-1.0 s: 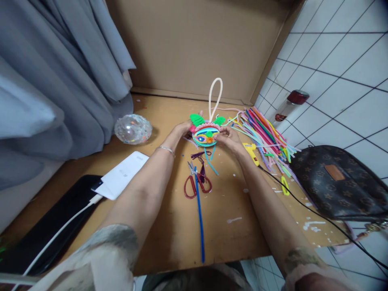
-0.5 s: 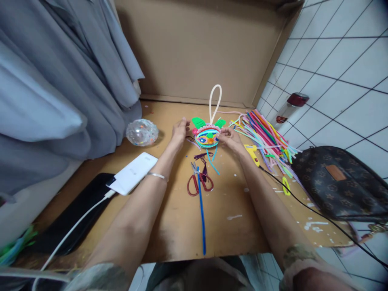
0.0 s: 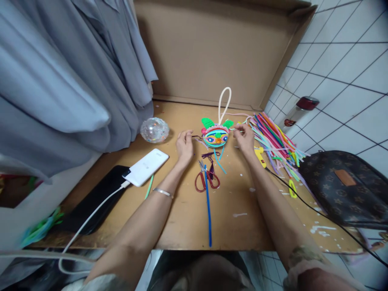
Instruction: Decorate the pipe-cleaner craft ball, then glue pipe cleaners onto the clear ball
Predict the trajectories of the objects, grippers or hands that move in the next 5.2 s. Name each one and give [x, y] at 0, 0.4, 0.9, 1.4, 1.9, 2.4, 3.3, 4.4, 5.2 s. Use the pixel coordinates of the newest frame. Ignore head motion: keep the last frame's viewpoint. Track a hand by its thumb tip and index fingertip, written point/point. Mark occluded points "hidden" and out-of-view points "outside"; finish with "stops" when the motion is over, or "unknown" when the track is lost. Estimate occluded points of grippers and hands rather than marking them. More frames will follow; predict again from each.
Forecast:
light blue pipe cleaner: [219, 164] [219, 164] [218, 159] [216, 153] [215, 153] [219, 158] [221, 155] [215, 148] [214, 134]
left hand: [188, 133]/[193, 133] [193, 137]/[197, 140] [199, 146]/[198, 143] [200, 147]/[201, 145] [208, 148]/[205, 146] [219, 161]/[221, 161] [216, 158]/[217, 157] [206, 145]/[207, 146] [208, 135]/[209, 135]
right hand: [234, 130]/[234, 130] [235, 138]/[235, 146] [220, 164]/[221, 164] [227, 164]/[226, 165] [226, 165]/[226, 165] [218, 160]/[222, 164] [225, 155]/[224, 158] [225, 150]/[224, 151] [223, 135]/[221, 131]

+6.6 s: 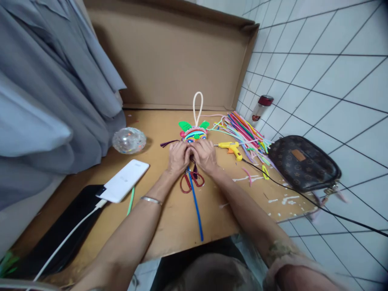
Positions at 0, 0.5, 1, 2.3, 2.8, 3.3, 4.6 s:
light blue pipe cleaner: hidden [204, 156] [209, 170] stops
left hand: [190, 148]/[191, 150] [200, 158]/[200, 159] [194, 152]/[192, 159] [200, 156]/[198, 161] [200, 156]/[197, 161] [199, 156]/[198, 160] [186, 143]/[190, 140]
right hand: [190, 148]/[187, 147] [209, 157]/[205, 158] [223, 171]/[219, 174] [256, 133]/[254, 132] [250, 131]/[250, 131] unknown

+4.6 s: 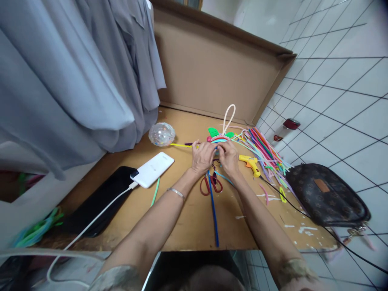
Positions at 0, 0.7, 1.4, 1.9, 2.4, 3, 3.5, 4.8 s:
left hand: [214, 148]/[216, 146] [208, 144]/[211, 144] [208, 142]/[211, 142] [209, 142]/[212, 142] [209, 143]/[212, 143] [210, 144]/[211, 144] [210, 143]/[212, 144] [210, 147]/[211, 148]
right hand: [219, 146]/[214, 146] [225, 143]/[221, 141] stops

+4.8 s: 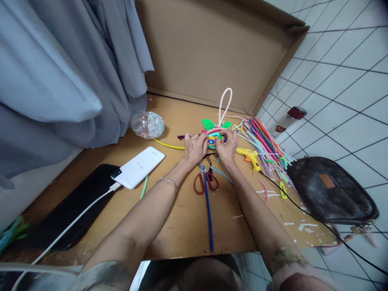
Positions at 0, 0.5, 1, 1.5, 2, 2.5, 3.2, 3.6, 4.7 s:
yellow pipe cleaner: [179, 148] [179, 148] [179, 148] [180, 149] [179, 149] [179, 148] [215, 136] [321, 87] [259, 143]
left hand: [206, 140]/[207, 141] [206, 140]/[207, 141] [205, 140]/[207, 141] [205, 140]/[207, 141] [204, 137]/[205, 138] [205, 139]/[206, 141] [198, 139]/[197, 140] [192, 135]/[191, 135] [196, 136]/[197, 137]
right hand: [218, 138]/[218, 136] [218, 138]/[218, 136] [218, 137]/[218, 135] [222, 135]/[219, 135] [224, 135]/[221, 134] [220, 137]/[216, 134] [252, 145]/[245, 144] [297, 145]/[288, 140] [276, 155]/[272, 154]

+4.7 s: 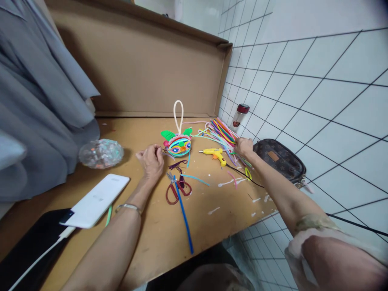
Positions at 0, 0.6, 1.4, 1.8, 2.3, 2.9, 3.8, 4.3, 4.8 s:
cream pipe cleaner: hidden hidden hidden hidden hidden hidden hidden [244, 99] [172, 146]
left hand: [159, 149]/[161, 150] [160, 149]/[160, 149] [161, 149]/[161, 150] [160, 149]/[161, 150] [161, 149]/[161, 150] [152, 149]/[150, 144] [186, 161]/[192, 160] [187, 161]/[192, 160] [170, 150]/[174, 147]
right hand: [237, 146]/[235, 145] [235, 137]/[241, 139] [227, 136]/[226, 138] [228, 130]/[228, 131] [232, 143]/[233, 140] [233, 137]/[230, 138] [231, 137]/[231, 136] [242, 116]/[239, 115] [174, 149]/[171, 150]

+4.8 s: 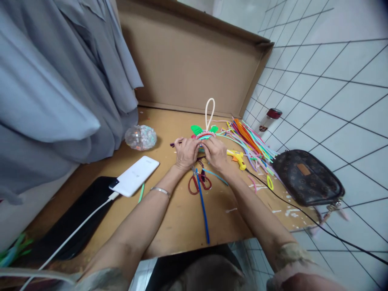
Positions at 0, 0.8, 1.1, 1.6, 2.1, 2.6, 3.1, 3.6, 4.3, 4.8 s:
cream pipe cleaner: [201, 141] [198, 142] [193, 142] [174, 149] [173, 151] [167, 147] [167, 147] [167, 147] [166, 147] [166, 150]
left hand: [199, 145]/[201, 142] [189, 143]/[189, 143] [187, 142]/[188, 142] [205, 149]/[205, 149] [204, 147]/[204, 146] [195, 141]/[197, 141] stops
right hand: [202, 144]/[199, 145] [226, 150]/[221, 150] [222, 151]/[216, 152] [212, 150]/[207, 151] [209, 147]/[206, 147] [214, 137]/[214, 132] [209, 140]/[209, 135] [208, 139]/[208, 136] [203, 142]/[206, 136] [203, 143]/[207, 135]

